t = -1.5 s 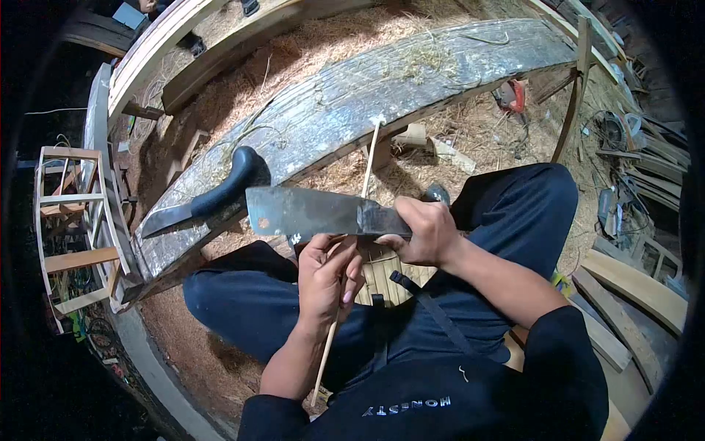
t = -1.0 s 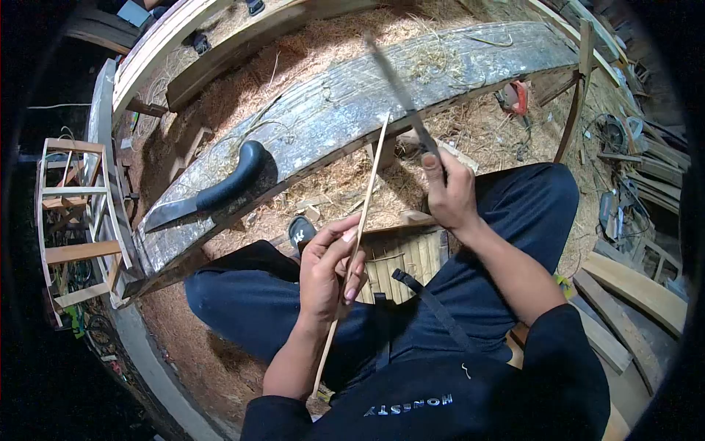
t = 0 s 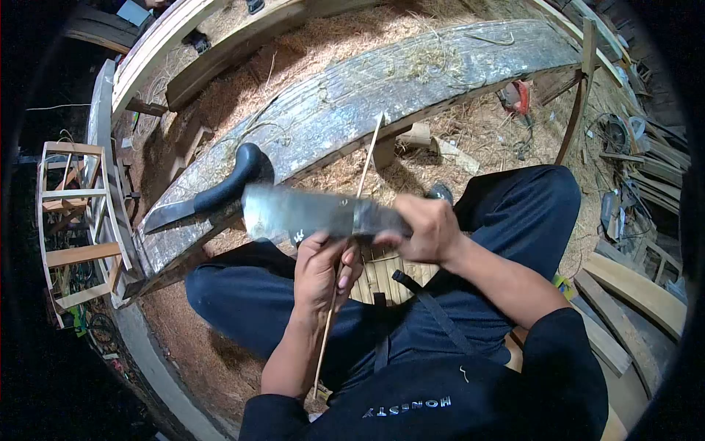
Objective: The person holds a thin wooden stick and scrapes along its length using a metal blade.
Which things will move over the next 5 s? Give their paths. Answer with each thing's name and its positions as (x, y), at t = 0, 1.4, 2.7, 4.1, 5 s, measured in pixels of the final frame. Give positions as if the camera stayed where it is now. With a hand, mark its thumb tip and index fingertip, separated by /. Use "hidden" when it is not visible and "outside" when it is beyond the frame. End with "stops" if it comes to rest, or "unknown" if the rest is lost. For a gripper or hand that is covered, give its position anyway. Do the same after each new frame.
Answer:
flat rectangular metal blade with straight dark handle: (352, 217) (370, 158) (366, 168) (376, 142) (381, 143)
right hand: (374, 236)/(403, 216) (383, 195)/(409, 193) (384, 204)/(408, 194) (390, 179)/(418, 182) (393, 177)/(419, 182)

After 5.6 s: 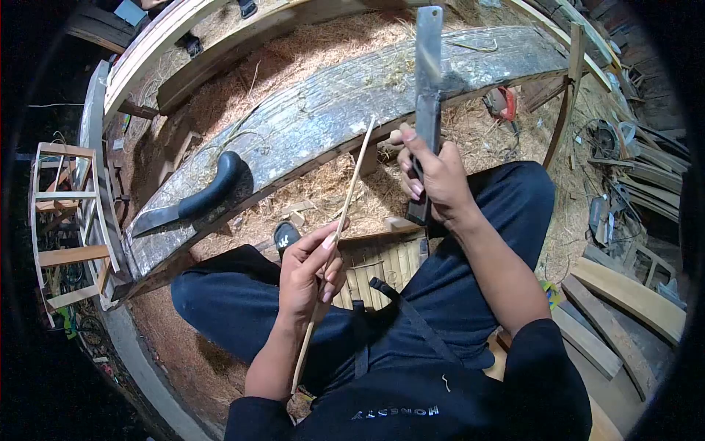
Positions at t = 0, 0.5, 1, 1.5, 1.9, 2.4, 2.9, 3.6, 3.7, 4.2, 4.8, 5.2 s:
thin wooden stick: (333, 249) (338, 244) (336, 250) (303, 227) (301, 214) (294, 217) (303, 232) (305, 233) (303, 237) (323, 251) (327, 261) (324, 259)
flat rectangular metal blade with straight dark handle: (427, 108) (414, 89) (409, 78) (383, 9) (338, 80) (319, 187) (328, 203) (376, 161) (348, 196) (343, 174) (349, 178) (341, 173)
left hand: (330, 237)/(344, 222) (332, 232)/(349, 219) (337, 219)/(354, 210) (308, 165)/(332, 151) (299, 157)/(315, 135) (301, 196)/(308, 189) (315, 217)/(317, 203) (314, 216)/(326, 201) (312, 216)/(322, 214) (324, 185)/(325, 171) (331, 198)/(334, 184) (327, 202)/(333, 193)
right hand: (407, 129)/(392, 144) (388, 114)/(378, 127) (375, 106)/(369, 114) (414, 15)/(339, 65) (343, 100)/(331, 94) (333, 218)/(330, 198) (336, 213)/(324, 228) (377, 168)/(367, 176) (344, 215)/(340, 218) (357, 198)/(336, 157) (361, 189)/(333, 168) (355, 189)/(325, 165)

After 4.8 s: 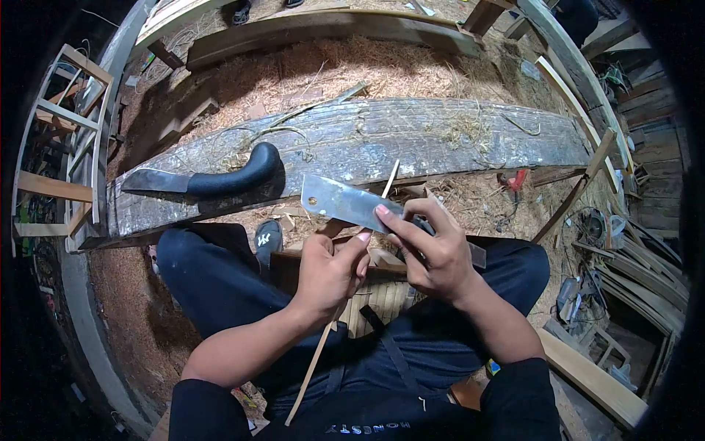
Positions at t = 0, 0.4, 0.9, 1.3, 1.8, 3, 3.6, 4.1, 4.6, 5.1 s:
flat rectangular metal blade with straight dark handle: (394, 220) (389, 213) (388, 213) (392, 202) (393, 199) (398, 194) (392, 205) (389, 211) (396, 202) (403, 188)
left hand: (369, 233)/(371, 217) (364, 236)/(368, 227) (368, 227)/(370, 219) (363, 232)/(366, 223) (367, 233)/(368, 223) (365, 232)/(376, 228) (362, 232)/(371, 230) stops
right hand: (399, 233)/(385, 206) (394, 231)/(379, 202) (391, 231)/(379, 204) (397, 222)/(386, 191) (393, 221)/(382, 190) (398, 213)/(390, 188) (396, 220)/(388, 193) (387, 233)/(379, 206) (396, 222)/(388, 197) (403, 202)/(396, 177)

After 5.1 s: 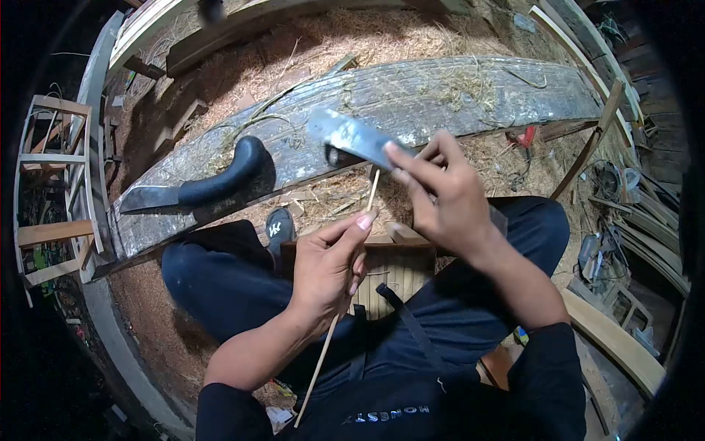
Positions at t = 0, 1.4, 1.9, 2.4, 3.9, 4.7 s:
flat rectangular metal blade with straight dark handle: (403, 161) (392, 167) (393, 168) (386, 182) (401, 165) (393, 189)
right hand: (405, 177)/(393, 151) (396, 189)/(379, 156) (394, 186)/(381, 161) (392, 201)/(376, 176) (402, 189)/(385, 158) (396, 210)/(382, 184)

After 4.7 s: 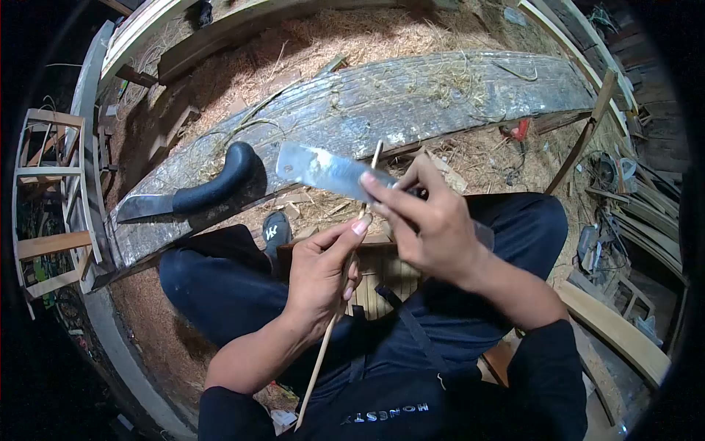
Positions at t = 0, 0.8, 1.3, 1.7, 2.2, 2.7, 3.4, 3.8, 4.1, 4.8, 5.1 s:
flat rectangular metal blade with straight dark handle: (383, 189) (396, 160) (391, 168) (385, 182) (388, 174) (386, 180) (394, 160) (392, 172) (431, 142) (473, 155) (449, 155)
left hand: (362, 225)/(368, 224) (363, 223)/(368, 222) (351, 216)/(372, 226) (354, 213)/(366, 237) (356, 216)/(364, 241) (357, 213)/(361, 240) (360, 216)/(360, 244) (359, 215)/(359, 243) (360, 210)/(367, 219) (366, 201)/(364, 177) (366, 208)/(368, 183)
right hand: (387, 209)/(372, 185) (391, 187)/(379, 163) (393, 191)/(381, 163) (389, 203)/(372, 180) (390, 198)/(378, 173) (386, 202)/(367, 174) (391, 190)/(375, 159) (394, 192)/(377, 166) (439, 133)/(422, 133) (498, 114)/(455, 129) (460, 138)/(433, 143)

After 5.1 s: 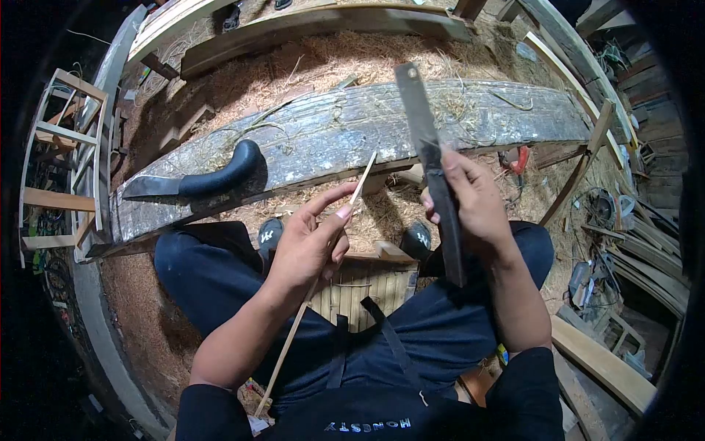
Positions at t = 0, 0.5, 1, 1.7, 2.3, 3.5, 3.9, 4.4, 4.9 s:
thin wooden stick: (315, 282) (315, 288) (321, 276) (319, 272) (319, 274) (319, 265) (319, 269) stops
flat rectangular metal blade with straight dark handle: (434, 171) (377, 190) (375, 190) (379, 182) (379, 181) (367, 182) (381, 172) (372, 178) (368, 184)
left hand: (352, 210)/(358, 190) (350, 213)/(350, 196) (346, 214)/(355, 208) (348, 216)/(353, 204) (343, 220)/(348, 210) (341, 209)/(352, 203) stops
right hand: (445, 155)/(421, 160) (384, 207)/(385, 187) (378, 206)/(376, 184) (378, 196)/(376, 178) (378, 198)/(375, 179) (368, 198)/(369, 178) (383, 189)/(378, 167) (377, 194)/(374, 171) (375, 201)/(369, 179)

